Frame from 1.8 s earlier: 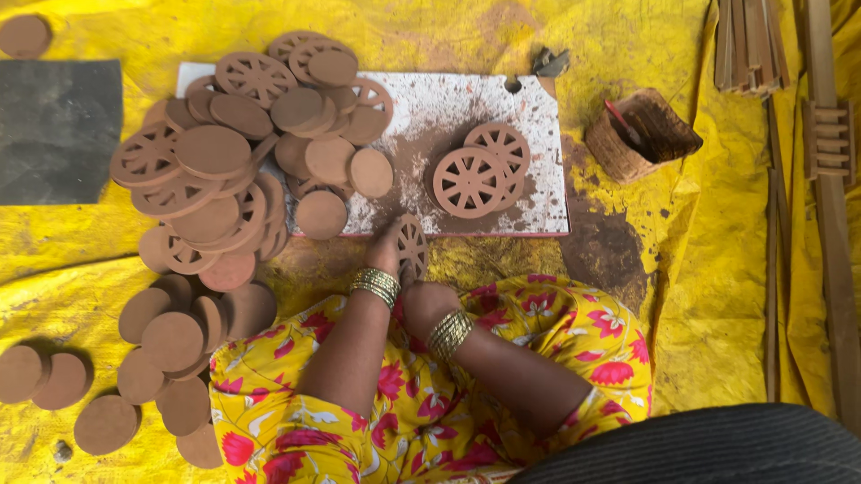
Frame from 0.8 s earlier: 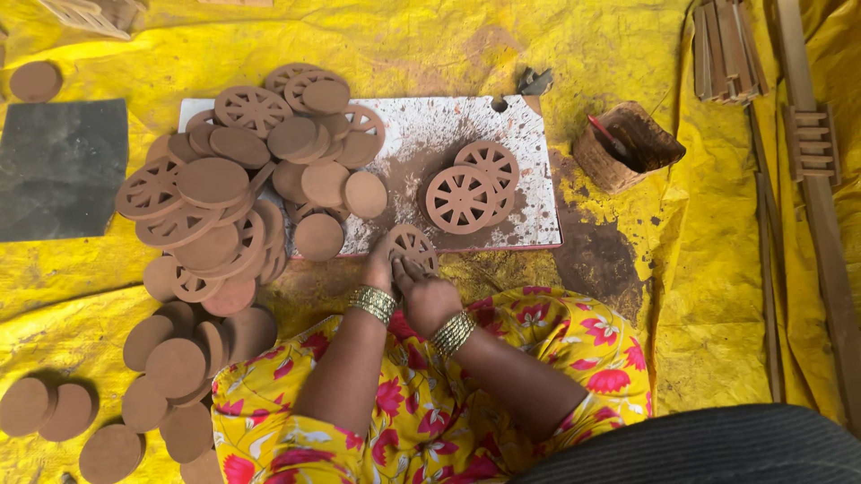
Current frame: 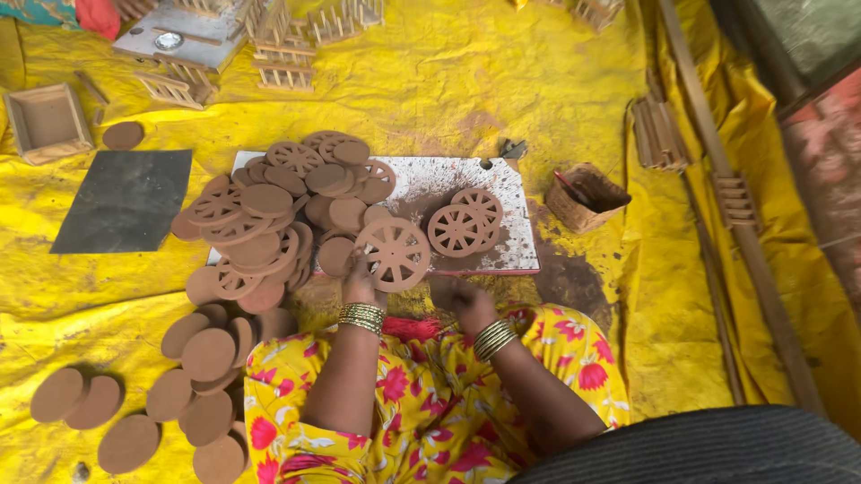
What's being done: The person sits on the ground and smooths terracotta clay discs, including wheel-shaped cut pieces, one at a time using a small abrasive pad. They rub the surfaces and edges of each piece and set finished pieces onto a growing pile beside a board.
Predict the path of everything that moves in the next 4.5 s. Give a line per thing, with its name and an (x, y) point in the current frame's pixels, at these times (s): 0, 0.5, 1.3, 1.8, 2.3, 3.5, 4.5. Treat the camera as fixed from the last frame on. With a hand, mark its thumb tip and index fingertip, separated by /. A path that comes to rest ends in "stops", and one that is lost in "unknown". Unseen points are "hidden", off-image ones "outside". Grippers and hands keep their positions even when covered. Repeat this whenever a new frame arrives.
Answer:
spoked terracotta wheel: (393, 254) (445, 278) (432, 289) (423, 302) (423, 268) (408, 276) (430, 290)
small grey abrasive pad: (441, 289) (462, 301) (453, 307) (435, 327) (458, 248) (418, 299) (447, 262)
left hand: (359, 245)/(366, 237) (422, 250)/(448, 249) (416, 256)/(425, 243) (414, 268)/(420, 260) (420, 242)/(424, 237) (393, 257)/(407, 251) (408, 269)/(433, 269)
right hand: (446, 295)/(435, 283) (455, 301)/(446, 282) (462, 322)/(453, 314) (434, 339)/(433, 323) (459, 265)/(455, 257) (437, 305)/(429, 301) (451, 267)/(452, 265)

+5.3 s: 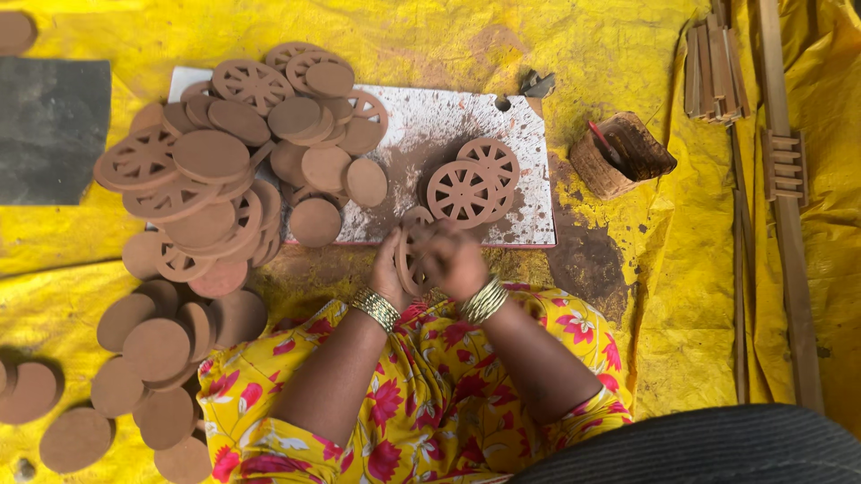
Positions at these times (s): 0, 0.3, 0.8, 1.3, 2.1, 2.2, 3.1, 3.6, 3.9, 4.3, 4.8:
spoked terracotta wheel: (416, 251) (412, 251) (403, 247) (391, 235) (397, 215) (404, 218) (483, 162) stops
spoked terracotta wheel: (226, 223) (226, 223) (226, 223) (226, 223) (226, 223) (226, 223) (226, 223) (226, 223) (225, 226) (296, 231) (397, 219)
small grey abrasive pad: (422, 239) (441, 231) (427, 235) (386, 265) (446, 240) (452, 242) (500, 185) (463, 199) (461, 198) (447, 200) (401, 236)
left hand: (391, 229)/(423, 225) (387, 227)/(419, 225) (380, 225)/(406, 220) (354, 215)/(387, 212) (349, 208)/(373, 201) (357, 210)/(380, 205) (362, 213)/(297, 199) (308, 195)/(283, 207) (224, 213)/(238, 212) (304, 217)/(318, 216) (396, 248)/(403, 244)
right hand: (429, 249)/(422, 240) (440, 230)/(431, 211) (435, 256)/(421, 220) (402, 287)/(379, 257) (442, 224)/(443, 209) (443, 224)/(442, 208) (499, 194)/(527, 167) (468, 197)/(485, 165) (466, 194)/(480, 163) (451, 195)/(464, 164) (414, 249)/(398, 230)

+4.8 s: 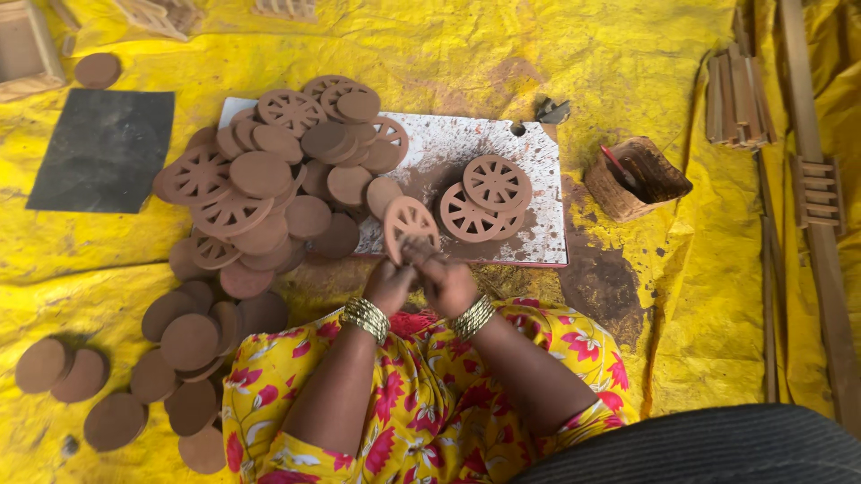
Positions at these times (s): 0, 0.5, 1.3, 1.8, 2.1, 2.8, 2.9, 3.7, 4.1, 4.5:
spoked terracotta wheel: (410, 233) (430, 248) (441, 255) (457, 272) (449, 271) (454, 282) (455, 295) (461, 275) (452, 275) (417, 250)
small grey abrasive pad: (417, 251) (438, 240) (466, 219) (469, 223) (463, 233) hidden hidden (483, 225) (480, 223) (477, 221)
left hand: (414, 264)/(422, 260) (437, 277)/(435, 287) (436, 276)/(442, 277) (459, 286)/(461, 289) (460, 299)/(465, 289) (468, 319)/(469, 312) (462, 306)/(468, 292) (460, 294)/(471, 265) (459, 301)/(466, 287) (422, 256)/(422, 241)
right hand: (430, 265)/(414, 245) (437, 257)/(428, 236) (468, 224)/(458, 216) (469, 219)/(466, 211) (454, 239)/(457, 225) (439, 257)/(440, 253) (433, 267)/(436, 259) (477, 213)/(467, 223) (452, 235)/(449, 238) (478, 204)/(490, 202)

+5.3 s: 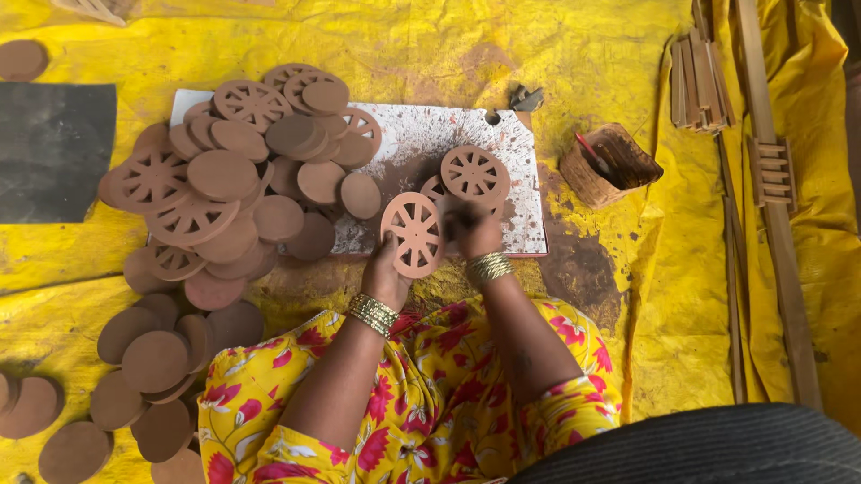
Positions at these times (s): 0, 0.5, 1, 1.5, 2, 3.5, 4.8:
spoked terracotta wheel: (410, 235) (415, 248) (404, 248) (403, 244) (397, 242) (416, 255) (393, 242)
small grey abrasive pad: (457, 221) (411, 225) (418, 236) (381, 282) (397, 259) (442, 234) (415, 273)
left hand: (388, 234)/(402, 221) (395, 231)/(399, 219) (363, 230)/(401, 223) (360, 232)/(397, 221) (362, 233)/(394, 219) (385, 237)/(416, 231) (359, 233)/(387, 219)
right hand: (447, 222)/(446, 218) (422, 245)/(416, 232) (422, 242)/(421, 237) (410, 290)/(401, 288) (416, 272)/(414, 258) (437, 227)/(438, 230) (421, 271)/(420, 268)

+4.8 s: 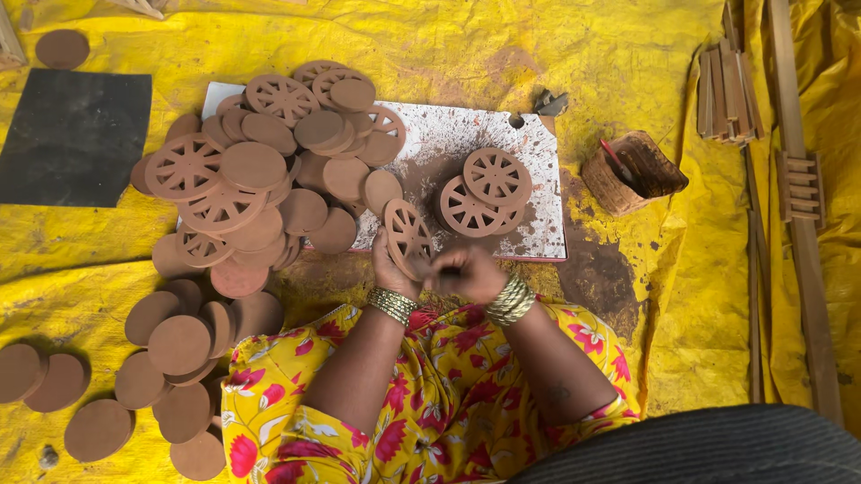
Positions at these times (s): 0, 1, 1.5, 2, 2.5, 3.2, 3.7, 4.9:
spoked terracotta wheel: (409, 241) (409, 244) (403, 242) (410, 247) (397, 241) (448, 256) (397, 221) (437, 231)
small grey abrasive pad: (430, 273) (454, 245) (426, 287) (440, 236) (420, 239) (460, 222) (428, 236) (473, 216)
left hand: (376, 230)/(405, 218) (386, 231)/(401, 217) (378, 236)/(406, 228) (377, 233)/(400, 224) (384, 228)/(402, 234) (433, 256)/(436, 248) (381, 224)/(379, 213) (382, 217)/(388, 209)
right hand: (437, 270)/(436, 268) (445, 258)/(447, 252) (431, 267)/(430, 263) (439, 243)/(439, 242) (410, 254)/(413, 222) (435, 246)/(445, 210) (418, 236)/(441, 205) (455, 215)/(458, 201)

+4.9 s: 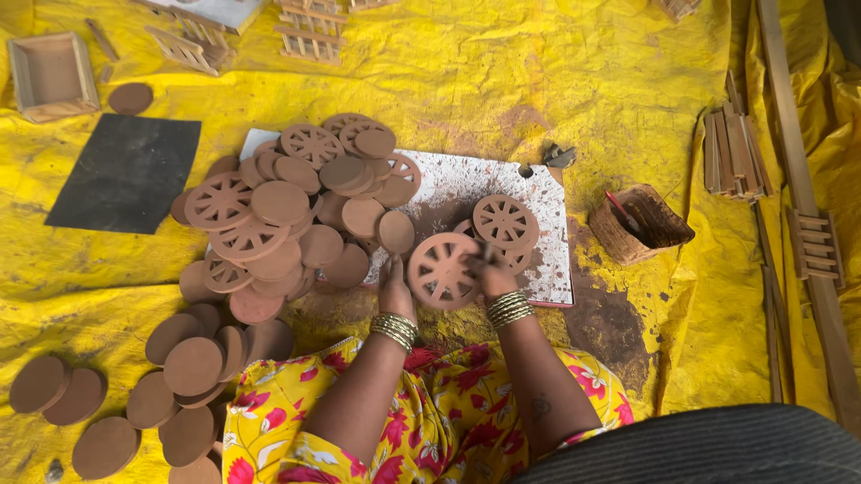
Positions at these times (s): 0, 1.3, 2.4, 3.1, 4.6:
spoked terracotta wheel: (445, 270) (507, 222) stops
spoked terracotta wheel: (248, 235) (265, 228) (144, 438) outside (410, 264)
small grey abrasive pad: (483, 258) (466, 297) (651, 408) (722, 441) (487, 303)
left hand: (395, 255)/(401, 249) (282, 214)/(278, 214) (163, 416)/(172, 368) outside/(110, 438) (401, 265)/(411, 243)
right hand: (466, 256)/(470, 244) (454, 311)/(450, 280) (638, 418)/(645, 382) (705, 454)/(705, 407) (474, 307)/(472, 294)

